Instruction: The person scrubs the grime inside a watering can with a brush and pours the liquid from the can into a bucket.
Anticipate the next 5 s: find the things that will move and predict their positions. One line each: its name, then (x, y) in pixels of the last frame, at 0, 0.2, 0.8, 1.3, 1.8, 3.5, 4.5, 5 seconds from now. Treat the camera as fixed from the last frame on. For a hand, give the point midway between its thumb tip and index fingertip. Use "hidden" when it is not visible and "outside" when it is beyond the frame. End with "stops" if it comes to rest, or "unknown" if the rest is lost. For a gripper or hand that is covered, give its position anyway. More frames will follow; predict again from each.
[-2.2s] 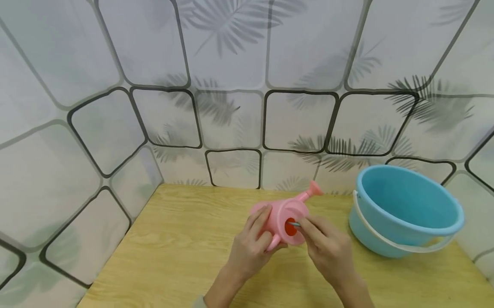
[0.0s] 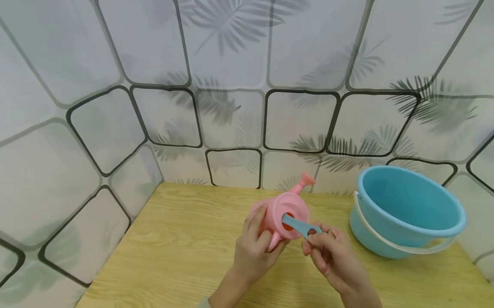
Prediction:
pink watering can: (283, 216) (288, 220) (287, 220) (286, 217) (292, 221) stops
right hand: (308, 237) (307, 236) (306, 232) (306, 232) (304, 232) (303, 232) (307, 226) (304, 227)

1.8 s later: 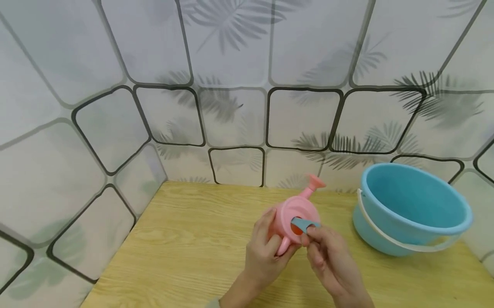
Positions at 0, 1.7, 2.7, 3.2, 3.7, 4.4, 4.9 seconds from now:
small blue brush: (303, 225) (301, 226) (301, 224) (298, 224) (311, 219) (311, 217) (304, 224)
right hand: (307, 230) (305, 230) (309, 224) (306, 226) (320, 219) (320, 215) (306, 226)

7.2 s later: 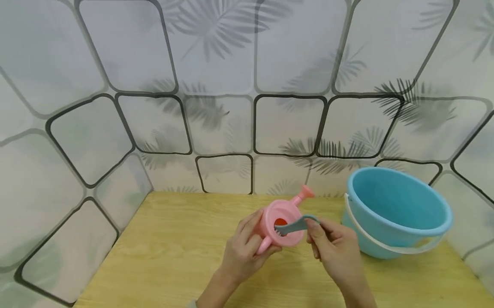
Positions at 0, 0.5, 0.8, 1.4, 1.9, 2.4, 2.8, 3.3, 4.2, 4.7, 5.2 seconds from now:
small blue brush: (295, 226) (290, 225) (287, 225) (295, 226) (297, 227) (290, 229) (286, 228) (284, 225) (291, 222) (288, 231) (295, 232)

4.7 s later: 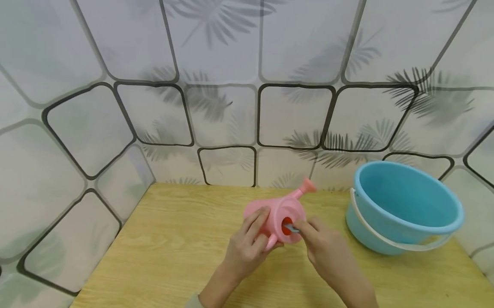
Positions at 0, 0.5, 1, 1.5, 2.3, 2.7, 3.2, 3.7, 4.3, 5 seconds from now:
pink watering can: (278, 218) (278, 218) (281, 220) (278, 218) (283, 223) (286, 225) (281, 224) (280, 223) (278, 223) (272, 217)
small blue brush: (293, 228) (300, 229) (303, 232) (292, 232) (293, 242) (295, 245) (297, 248) (294, 245) (298, 246) (289, 223)
right hand: (293, 230) (308, 237) (304, 241) (291, 233) (292, 251) (294, 255) (297, 253) (297, 251) (299, 254) (288, 222)

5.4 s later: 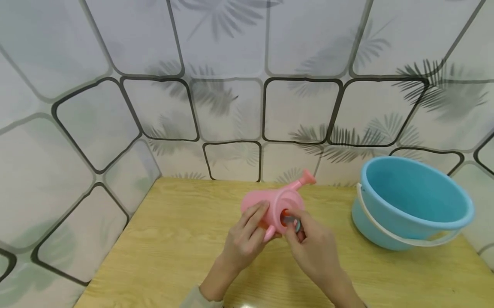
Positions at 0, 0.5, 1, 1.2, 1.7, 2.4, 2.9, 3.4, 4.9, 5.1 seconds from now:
right hand: (287, 219) (293, 226) (293, 230) (294, 232) (291, 233) (299, 226) (300, 224) (296, 221) (301, 222) (297, 226)

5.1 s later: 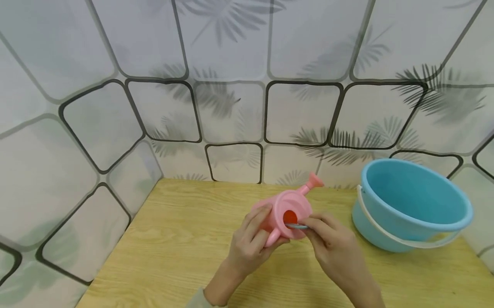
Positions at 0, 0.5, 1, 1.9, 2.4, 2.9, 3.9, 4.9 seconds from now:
pink watering can: (285, 214) (284, 217) (279, 208) (281, 209) (287, 215) (282, 216) (280, 204) (286, 215)
small blue brush: (298, 226) (298, 228) (301, 221) (297, 221) (298, 221) (296, 228) (300, 218) (310, 224)
right hand: (299, 225) (300, 234) (308, 227) (310, 225) (299, 228) (300, 232) (320, 222) (330, 222)

